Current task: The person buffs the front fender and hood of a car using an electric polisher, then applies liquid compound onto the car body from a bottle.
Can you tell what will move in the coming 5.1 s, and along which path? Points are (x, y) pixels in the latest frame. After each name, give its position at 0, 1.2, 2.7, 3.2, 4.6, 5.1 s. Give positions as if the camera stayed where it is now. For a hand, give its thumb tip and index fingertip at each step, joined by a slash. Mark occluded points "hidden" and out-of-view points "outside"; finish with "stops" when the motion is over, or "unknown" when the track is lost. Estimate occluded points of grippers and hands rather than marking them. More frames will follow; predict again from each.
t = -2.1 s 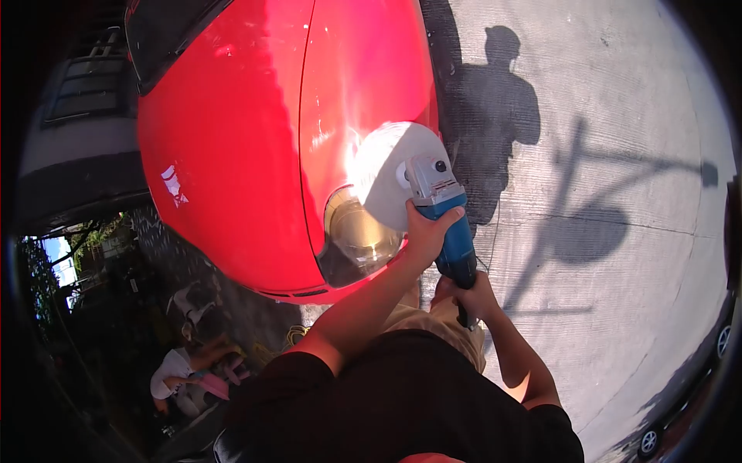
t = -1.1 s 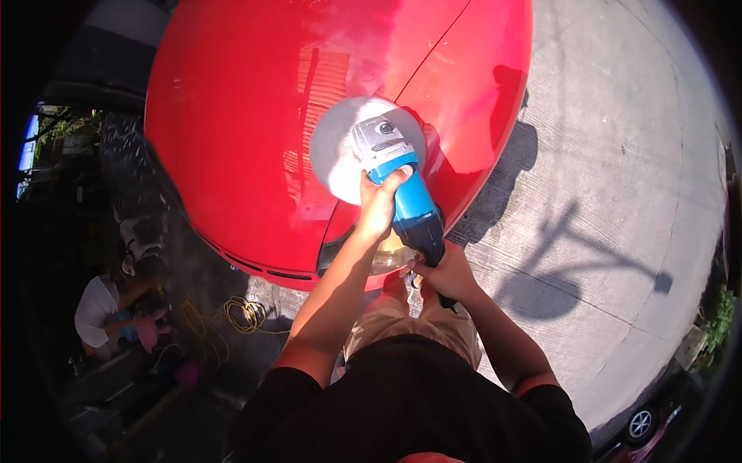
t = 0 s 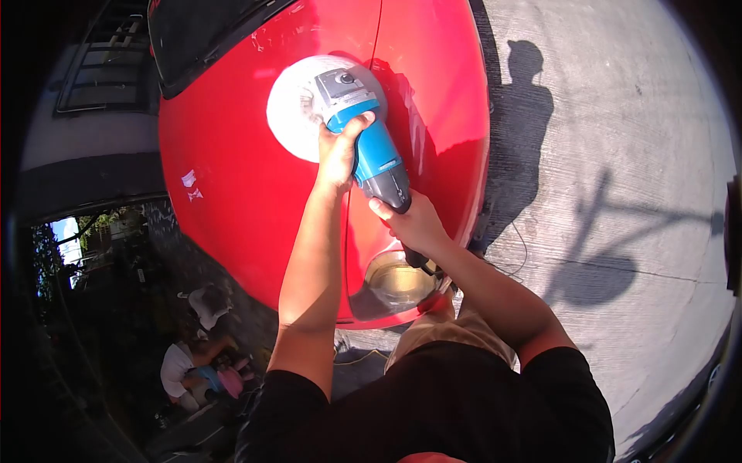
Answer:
blue electric polisher with white pad: (355, 125) (341, 214) (367, 92) (378, 132) (358, 292) (358, 297)
left hand: (371, 118)/(352, 110) (334, 205)/(360, 205) (365, 81)/(390, 75) (377, 122)/(389, 119) (359, 288)/(383, 275) (356, 296)/(380, 281)
right hand: (372, 206)/(384, 203) (384, 272)/(385, 209) (445, 112)/(404, 66) (463, 166)/(430, 114) (397, 320)/(368, 286) (409, 322)/(381, 293)

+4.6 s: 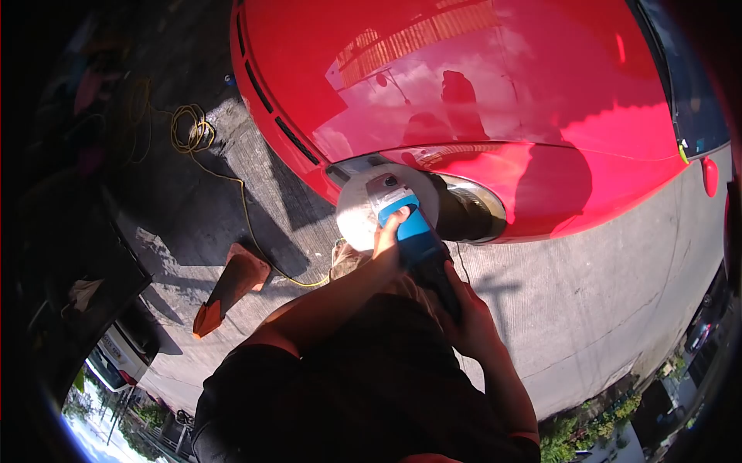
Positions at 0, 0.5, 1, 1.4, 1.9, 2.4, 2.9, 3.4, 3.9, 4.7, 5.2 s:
blue electric polisher with white pad: (400, 218) (393, 221) (388, 224) (387, 222) (393, 222) (410, 217) (523, 212) (522, 215) (453, 216) (627, 236) (528, 248)
left hand: (399, 210)/(414, 212) (390, 214)/(412, 220) (385, 218)/(405, 217) (381, 217)/(405, 216) (388, 219)/(417, 222) (405, 210)/(431, 218) (525, 205)/(528, 211) (521, 211)/(523, 215) (444, 206)/(468, 219) (637, 238)/(628, 232) (533, 245)/(530, 243)
right hand: (439, 311)/(451, 261) (431, 310)/(439, 265) (426, 309)/(432, 266) (425, 304)/(431, 267) (430, 313)/(437, 270) (444, 316)/(452, 269) (526, 332)/(557, 282) (533, 333)/(560, 284) (479, 315)/(494, 271) (601, 324)/(630, 297) (514, 341)/(541, 307)

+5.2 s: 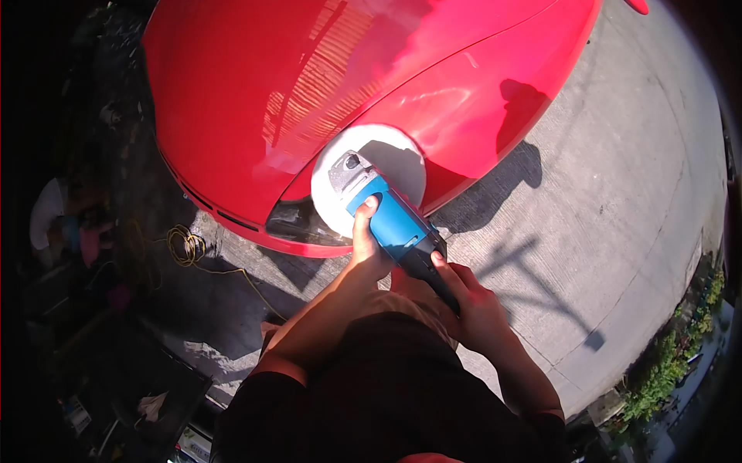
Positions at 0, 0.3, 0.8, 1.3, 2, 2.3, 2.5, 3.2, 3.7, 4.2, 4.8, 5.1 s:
blue electric polisher with white pad: (376, 203) (382, 222) (532, 134) (445, 199) (383, 233) (378, 230) (373, 232) (391, 243) (386, 234) (393, 217) (418, 208) (404, 203)
left hand: (369, 197)/(398, 196) (373, 219)/(402, 213) (545, 125)/(525, 125) (465, 204)/(448, 184) (392, 234)/(388, 220) (383, 236)/(382, 224) (382, 240)/(378, 224) (404, 252)/(386, 226) (401, 245)/(387, 219) (410, 229)/(399, 201) (431, 219)/(419, 194) (419, 214)/(404, 192)
right hand: (437, 306)/(439, 254) (434, 316)/(438, 272) (553, 245)/(573, 199) (461, 300)/(482, 260) (405, 315)/(423, 282) (396, 312)/(419, 268) (373, 286)/(399, 241) (385, 289)/(401, 252) (381, 282)/(398, 245) (383, 264)/(403, 228) (408, 256)/(424, 223) (405, 257)/(416, 221)

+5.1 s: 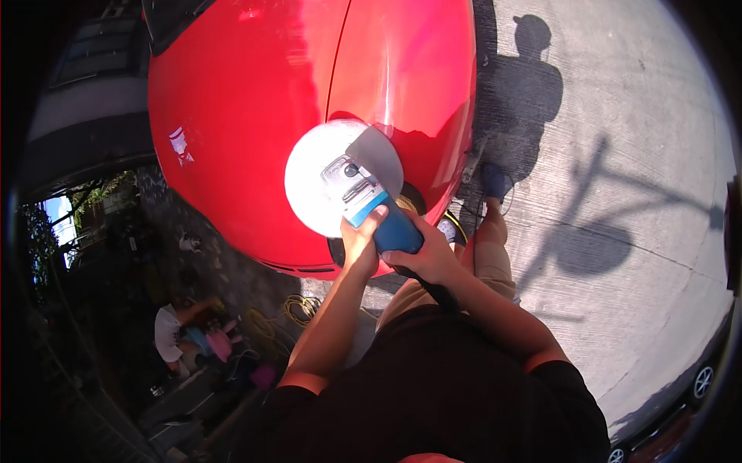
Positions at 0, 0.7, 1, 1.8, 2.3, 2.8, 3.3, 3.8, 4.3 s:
blue electric polisher with white pad: (369, 207) (432, 102) (430, 153) (407, 239) (370, 197) (378, 136) (346, 238) (326, 251) (363, 254)
left hand: (382, 210)/(373, 194) (438, 92)/(433, 88) (438, 155)/(430, 147) (416, 240)/(408, 222) (365, 186)/(378, 177) (379, 125)/(388, 115) (344, 238)/(354, 222) (322, 252)/(337, 238) (369, 260)/(370, 241)
right hand: (387, 257)/(401, 212) (451, 150)/(458, 116) (445, 211)/(462, 163) (421, 287)/(435, 239) (401, 256)/(410, 178) (413, 193)/(417, 124) (367, 291)/(378, 233) (347, 295)/(355, 246) (379, 308)/(394, 260)

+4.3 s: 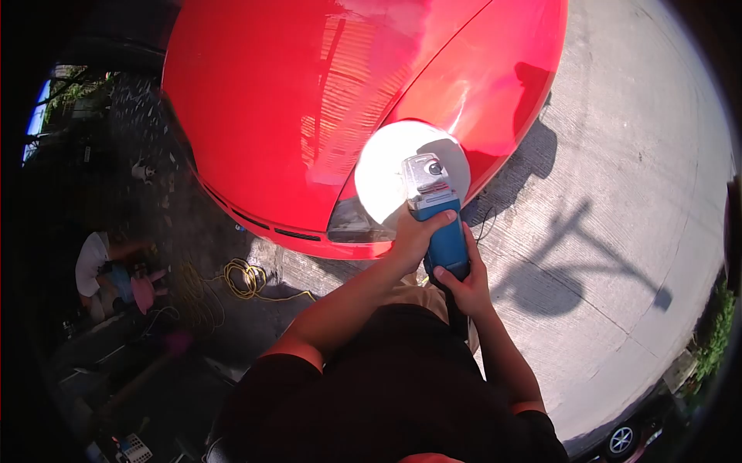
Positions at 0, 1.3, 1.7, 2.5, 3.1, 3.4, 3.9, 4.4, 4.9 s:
blue electric polisher with white pad: (435, 210) (441, 187) (384, 186) (471, 85) (360, 218) (306, 291) (302, 362) (286, 375) (244, 404)
left hand: (451, 214)/(438, 201) (454, 180)/(456, 175) (382, 176)/(402, 177) (462, 63)/(485, 78) (347, 205)/(371, 200) (284, 296)/(303, 271) (281, 375)/(290, 350) (280, 376)/(280, 362) (238, 410)/(234, 403)
right hand: (438, 270)/(461, 225) (445, 245)/(469, 205) (396, 235)/(417, 186) (488, 119)/(506, 82) (379, 267)/(396, 203) (359, 325)/(360, 276) (380, 371)/(386, 337) (338, 394)/(341, 372) (289, 384)/(290, 364)

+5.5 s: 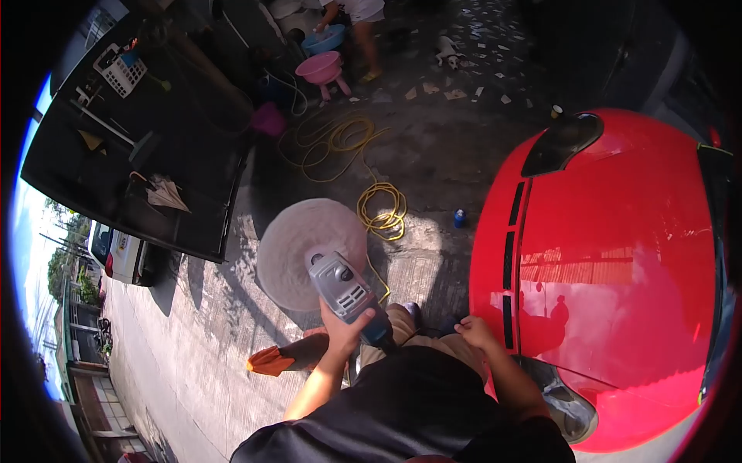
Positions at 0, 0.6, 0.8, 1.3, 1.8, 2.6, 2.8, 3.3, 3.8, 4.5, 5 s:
blue electric polisher with white pad: (345, 295) (352, 215) (368, 200) (359, 220) (382, 242) (461, 276) (470, 284) (446, 387) outside outside outside
blue squeeze bottle of compound: (459, 218) (459, 218) (459, 218) (453, 212) (488, 266) hidden hidden outside outside outside outside
left hand: (372, 311)/(340, 285) (361, 210)/(346, 214) (376, 198)/(369, 203) (366, 213)/(358, 221) (399, 241)/(393, 245) (480, 263)/(473, 267) (491, 271)/(484, 274) (461, 372)/(455, 365) outside/(405, 459) outside outside
right hand: (454, 327)/(461, 323) (452, 266)/(462, 264) (453, 221)/(464, 217) (452, 221)/(460, 216) (458, 270)/(498, 262) outside unknown

